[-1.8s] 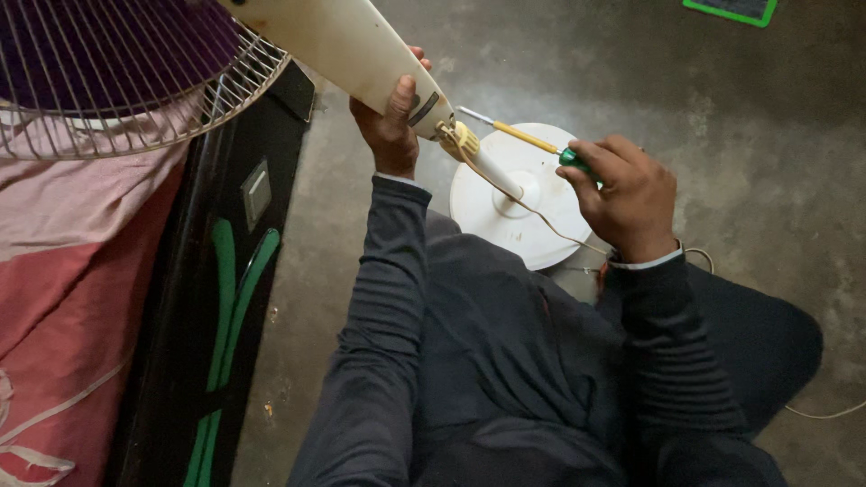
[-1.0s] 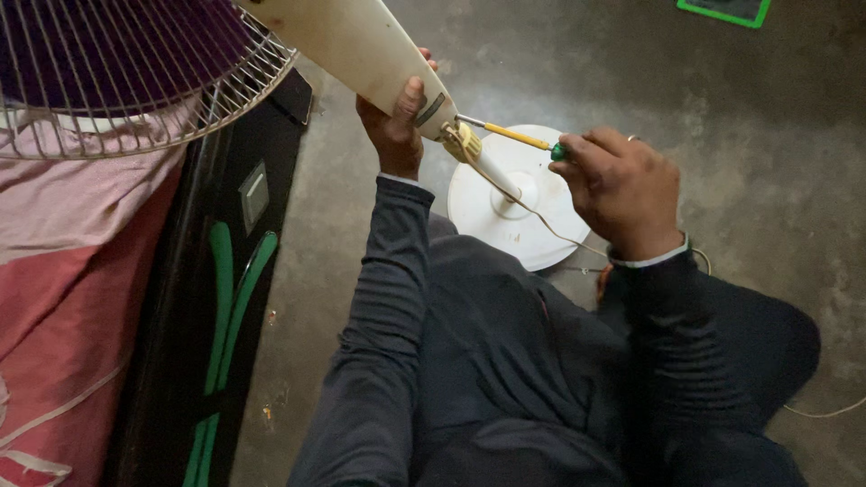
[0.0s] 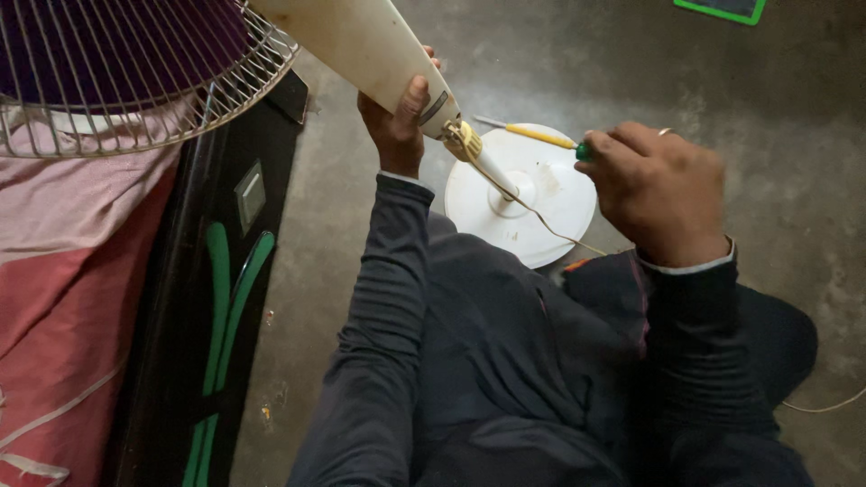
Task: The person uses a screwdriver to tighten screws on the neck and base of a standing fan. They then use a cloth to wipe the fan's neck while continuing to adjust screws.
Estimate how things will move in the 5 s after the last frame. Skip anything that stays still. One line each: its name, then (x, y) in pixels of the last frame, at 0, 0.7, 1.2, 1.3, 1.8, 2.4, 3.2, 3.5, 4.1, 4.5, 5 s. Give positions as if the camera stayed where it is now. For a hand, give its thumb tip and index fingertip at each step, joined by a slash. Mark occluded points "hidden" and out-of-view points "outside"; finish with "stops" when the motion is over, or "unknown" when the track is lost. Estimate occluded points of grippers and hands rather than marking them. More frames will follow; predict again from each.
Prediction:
yellow screwdriver with green handle: (562, 142) (527, 159) (525, 163) (524, 166) (527, 159) (529, 153) (578, 135) (571, 151) (552, 148) (549, 140) (537, 122)
right hand: (577, 164)/(586, 139) (544, 188)/(555, 172) (541, 194)/(554, 181) (539, 194)/(551, 186) (540, 187)/(555, 177) (540, 180)/(556, 163) (598, 149)/(614, 130) (595, 166)/(604, 147) (571, 168)/(582, 152) (563, 157)/(576, 141) (549, 132)/(572, 128)

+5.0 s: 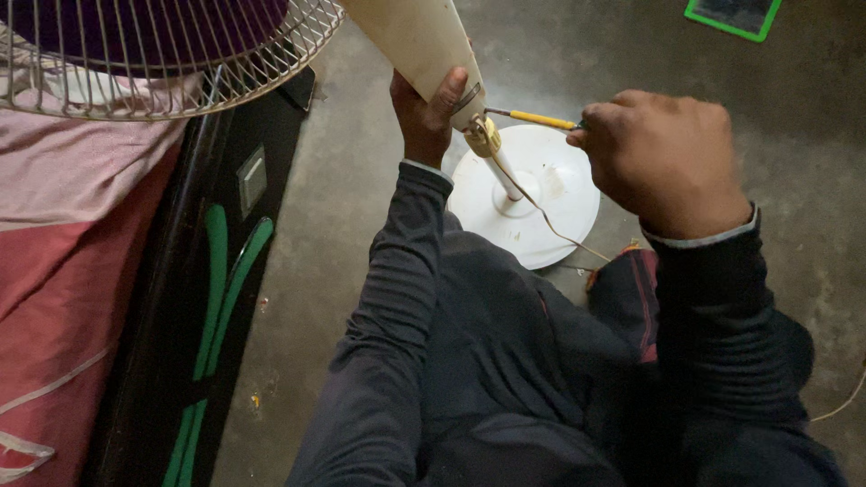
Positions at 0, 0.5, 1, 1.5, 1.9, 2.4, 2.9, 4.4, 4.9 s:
yellow screwdriver with green handle: (562, 124) (572, 128) (574, 132) (589, 138) (640, 107) (567, 162) (567, 173) outside (717, 477)
white standing fan: (464, 97) (465, 93) (465, 94) (467, 95) (467, 91) (469, 92) (467, 94) (563, 116) (575, 119)
off-white cloth: hidden hidden hidden hidden hidden hidden hidden (662, 484) (695, 458)
left hand: (461, 72)/(444, 42) (462, 67)/(445, 42) (461, 68)/(442, 46) (463, 67)/(444, 45) (461, 66)/(445, 42) (461, 65)/(441, 45) (460, 66)/(443, 40) (535, 57)/(494, 29) unknown
right hand: (573, 135)/(596, 133) (585, 141)/(606, 131) (580, 140)/(605, 142) (599, 154)/(628, 154) (660, 139)/(652, 135) (562, 203)/(564, 185) (579, 210)/(574, 190) (677, 441)/(690, 444) (696, 431)/(719, 435)

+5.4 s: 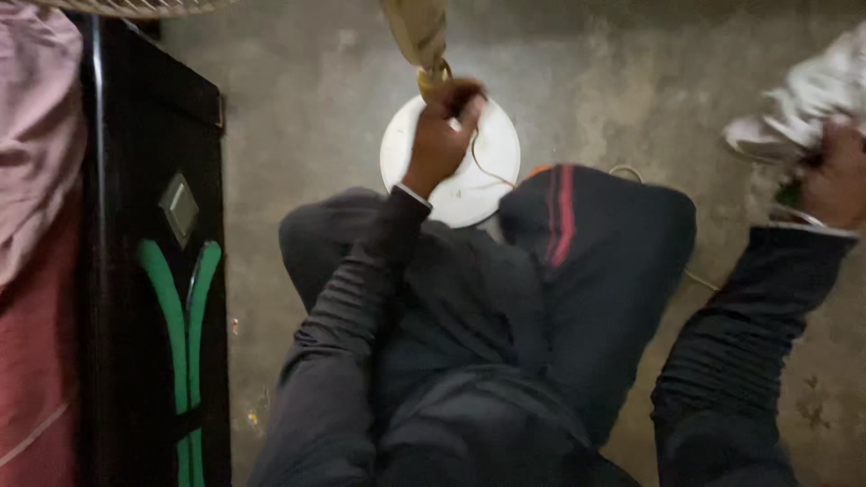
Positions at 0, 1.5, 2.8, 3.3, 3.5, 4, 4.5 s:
yellow screwdriver with green handle: hidden (556, 58) (518, 65) (518, 59) (522, 63) (519, 59) (553, 46)
white standing fan: (425, 47) (425, 47) (419, 9) (422, 9) stops
off-white cloth: (805, 101) (350, 35) (397, 50) (406, 51) (412, 51) stops
left hand: (484, 106)/(481, 84) (326, 30)/(321, 14) (389, 49)/(381, 21) (403, 49)/(391, 14) (417, 51)/(396, 6) (426, 62)/(406, 16) (423, 57)/(410, 20)
right hand: (854, 113)/outside (581, 100)/(585, 64) (542, 91)/(536, 67) (544, 84)/(539, 60) (543, 85)/(541, 62) (543, 84)/(540, 60) (575, 67)/(574, 56)

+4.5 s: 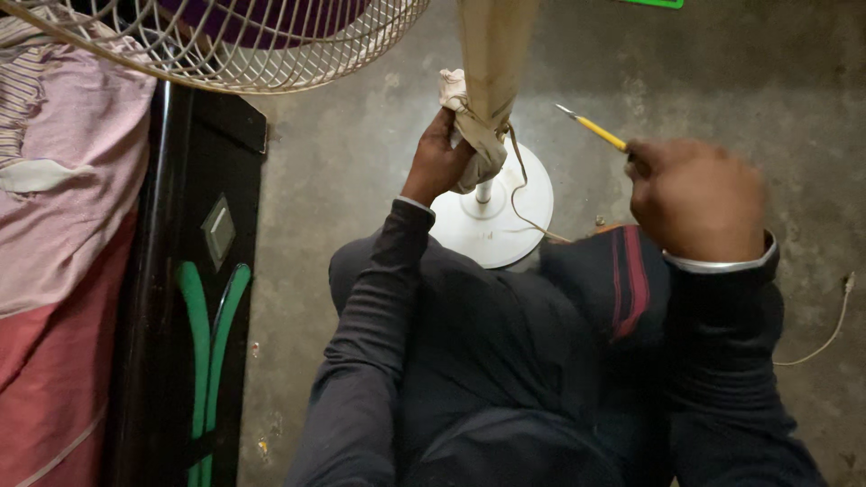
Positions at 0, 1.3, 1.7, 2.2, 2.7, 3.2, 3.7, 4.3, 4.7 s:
yellow screwdriver with green handle: (616, 142) (573, 153) (573, 151) (573, 154) (577, 151) (577, 151) (577, 153) (571, 157) (581, 160)
left hand: (477, 132)/(467, 98) (498, 137)/(473, 95) (492, 136)/(476, 95) (497, 137)/(478, 98) (497, 138)/(480, 100) (496, 138)/(478, 99) (496, 138)/(479, 99) (495, 139)/(481, 100) (494, 145)/(481, 112)
right hand: (637, 163)/(635, 152) (599, 167)/(601, 167) (588, 182)/(609, 160) (585, 184)/(599, 165) (587, 178)/(610, 149) (587, 182)/(610, 156) (587, 185)/(608, 161) (585, 182)/(607, 165) (600, 181)/(603, 183)

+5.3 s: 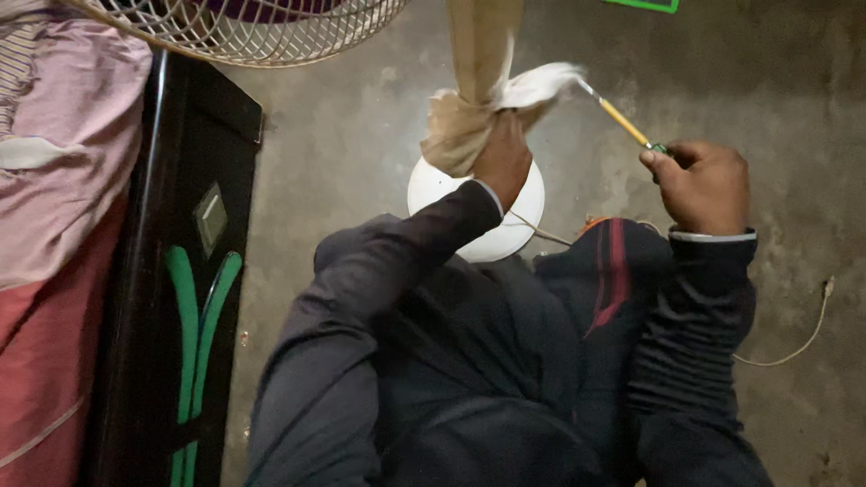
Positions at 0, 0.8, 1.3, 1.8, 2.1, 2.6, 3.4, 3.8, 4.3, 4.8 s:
yellow screwdriver with green handle: (636, 133) (611, 143) (548, 159) (538, 172) (532, 173) (534, 173) (533, 170) (528, 176) (539, 168) (541, 167)
white standing fan: (480, 78) (480, 78) (480, 78) (484, 90) stops
off-white cloth: (476, 119) (465, 163) (411, 106) (465, 120) stops
left hand: (514, 155)/(505, 142) (505, 189)/(496, 190) (371, 104)/(392, 98) (461, 129)/(449, 86) (465, 132)/(460, 95) (466, 135)/(463, 100) (464, 130)/(464, 104) (463, 129)/(465, 99) stops
right hand: (648, 154)/(659, 154) (635, 160)/(637, 156) (568, 177)/(572, 166) (549, 197)/(565, 192) (549, 198)/(554, 186) (552, 192)/(552, 199) (545, 196)/(557, 182) (548, 190)/(535, 201) (551, 191)/(559, 182) (551, 194)/(575, 180)

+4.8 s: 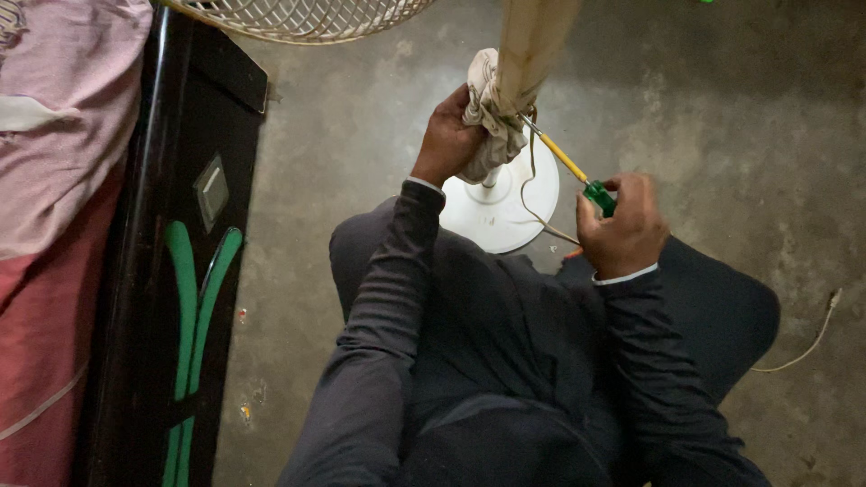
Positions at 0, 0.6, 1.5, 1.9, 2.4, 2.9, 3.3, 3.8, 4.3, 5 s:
yellow screwdriver with green handle: (572, 168) (568, 172) (562, 166) (571, 161) (578, 167) (576, 167) (577, 165) (587, 191) (548, 193) (600, 165)
off-white cloth: (494, 118) (493, 117) (496, 117) (499, 117) (503, 124) (502, 124) (500, 125) (465, 144) (491, 162) (490, 107)
left hand: (491, 120)/(494, 82) (494, 122)/(494, 80) (504, 118)/(495, 83) (507, 115)/(497, 84) (509, 121)/(500, 97) (512, 121)/(496, 97) (513, 121)/(498, 100) (458, 112)/(459, 102) (478, 147)/(480, 132) (515, 127)/(494, 102)
right hand: (580, 196)/(608, 184) (577, 195)/(593, 188) (571, 196)/(595, 187) (582, 194)/(604, 176) (587, 194)/(615, 180) (594, 188)/(606, 183) (594, 190)/(608, 188) (615, 205)/(614, 200) (565, 209)/(570, 204) (625, 188)/(628, 184)

